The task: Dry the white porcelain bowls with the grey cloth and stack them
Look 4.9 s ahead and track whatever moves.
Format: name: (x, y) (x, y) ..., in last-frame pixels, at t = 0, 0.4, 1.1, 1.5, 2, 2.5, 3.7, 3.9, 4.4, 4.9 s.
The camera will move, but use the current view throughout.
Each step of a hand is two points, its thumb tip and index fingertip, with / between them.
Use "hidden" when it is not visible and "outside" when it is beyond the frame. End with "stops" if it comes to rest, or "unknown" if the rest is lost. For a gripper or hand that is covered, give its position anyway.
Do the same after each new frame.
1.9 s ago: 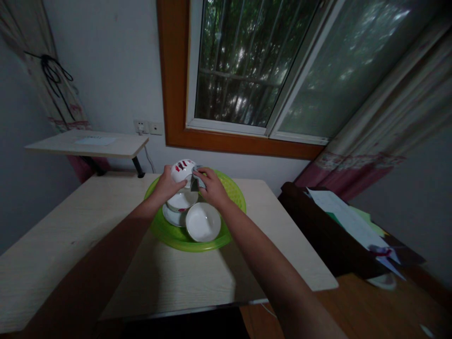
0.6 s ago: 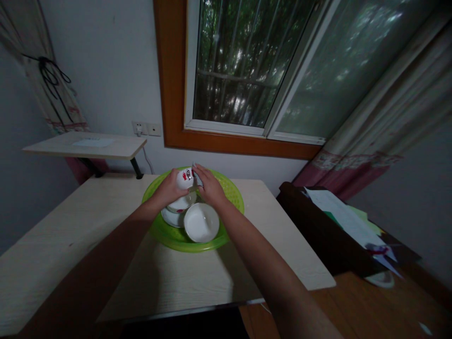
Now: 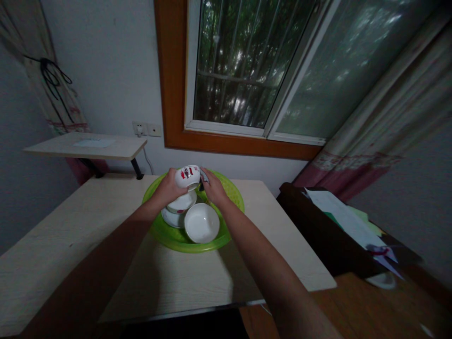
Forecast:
grey cloth: (203, 178) (186, 177) (206, 177) (191, 177) (201, 176) (194, 173) (202, 183) (204, 178) (208, 176) (206, 181)
right hand: (203, 178)/(199, 168) (195, 193)/(181, 176) (202, 176)/(200, 167) (196, 188)/(185, 171) (196, 178)/(199, 165) (195, 179)/(192, 164) (203, 174)/(202, 164) (203, 174)/(202, 163) (206, 171)/(204, 163) (204, 173)/(202, 167)

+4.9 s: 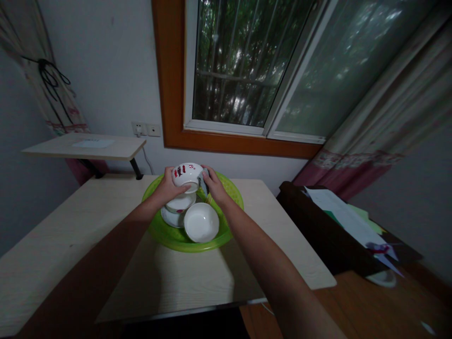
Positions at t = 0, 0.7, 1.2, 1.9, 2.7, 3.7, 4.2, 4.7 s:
grey cloth: (205, 181) (205, 180) (206, 179) (200, 176) (202, 177) (199, 170) (190, 176) (189, 177)
left hand: (189, 187)/(177, 172) (193, 192)/(188, 172) (192, 192)/(186, 175) (189, 184)/(175, 169) (188, 182)/(176, 167) (187, 184)/(180, 169) (185, 186)/(182, 170) (184, 188)/(184, 172)
right hand: (203, 173)/(201, 167) (202, 174)/(201, 169) (203, 173)/(202, 166) (196, 178)/(202, 163) (194, 184)/(202, 164) (202, 178)/(195, 167) (195, 185)/(185, 170) (194, 186)/(183, 171)

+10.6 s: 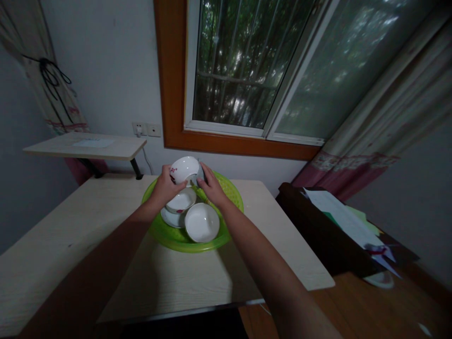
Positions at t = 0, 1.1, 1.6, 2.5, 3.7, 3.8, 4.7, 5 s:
right hand: (197, 179)/(199, 163) (195, 183)/(200, 164) (197, 180)/(201, 165) (198, 178)/(203, 164) (202, 176)/(204, 164) (202, 175)/(204, 164) (203, 173)/(210, 175) (199, 177)/(207, 176)

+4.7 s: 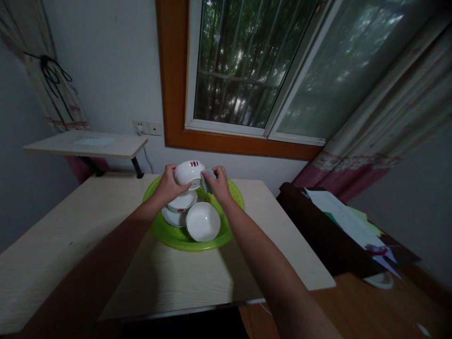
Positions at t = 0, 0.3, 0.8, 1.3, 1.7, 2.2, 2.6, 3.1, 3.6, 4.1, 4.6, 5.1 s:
right hand: (204, 172)/(211, 174) (200, 176)/(208, 175) (200, 175)/(211, 173) (200, 176)/(204, 175) (198, 178)/(204, 176) (197, 178)/(201, 179) (203, 174)/(206, 176) (204, 173)/(207, 176) (203, 174)/(206, 176) stops

